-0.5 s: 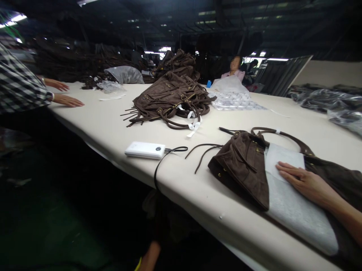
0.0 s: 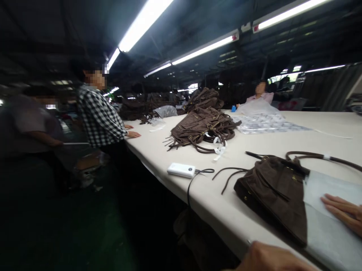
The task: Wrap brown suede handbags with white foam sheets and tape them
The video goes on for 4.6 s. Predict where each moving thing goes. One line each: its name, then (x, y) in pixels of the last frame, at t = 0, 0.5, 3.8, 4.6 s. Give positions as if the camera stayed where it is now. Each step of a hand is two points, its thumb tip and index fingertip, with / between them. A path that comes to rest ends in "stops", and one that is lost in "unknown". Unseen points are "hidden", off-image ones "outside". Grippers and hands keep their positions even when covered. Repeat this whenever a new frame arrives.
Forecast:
white foam sheet: (344, 229) (337, 224) hidden (331, 224)

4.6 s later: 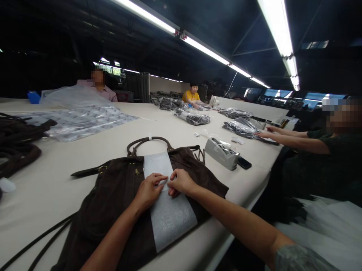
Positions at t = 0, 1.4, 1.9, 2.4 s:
white foam sheet: (167, 199) hidden hidden (165, 187)
right hand: (169, 187)/(170, 179) (230, 151)/(232, 152) (240, 154)/(240, 157) (227, 164)/(224, 168)

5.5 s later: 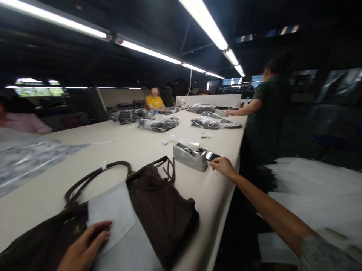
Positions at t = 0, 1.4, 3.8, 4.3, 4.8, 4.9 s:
brown suede handbag: (116, 224) (116, 224) (123, 220) (88, 202) (44, 180) (87, 204)
white foam sheet: (119, 226) (121, 252) (114, 222) (82, 198) (50, 173) (80, 204)
left hand: (108, 227)/(110, 225) (101, 235)/(104, 224) unknown
right hand: (209, 163)/(210, 168) outside (151, 183)/(154, 178) (153, 214)/(154, 194) (128, 170)/(129, 163) (129, 187)/(129, 184)

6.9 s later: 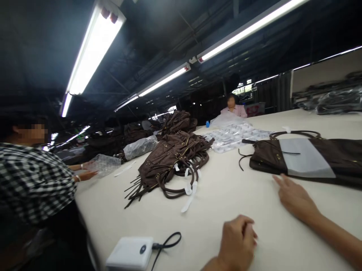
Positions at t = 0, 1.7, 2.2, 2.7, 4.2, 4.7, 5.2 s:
brown suede handbag: (167, 158) hidden outside hidden outside outside outside

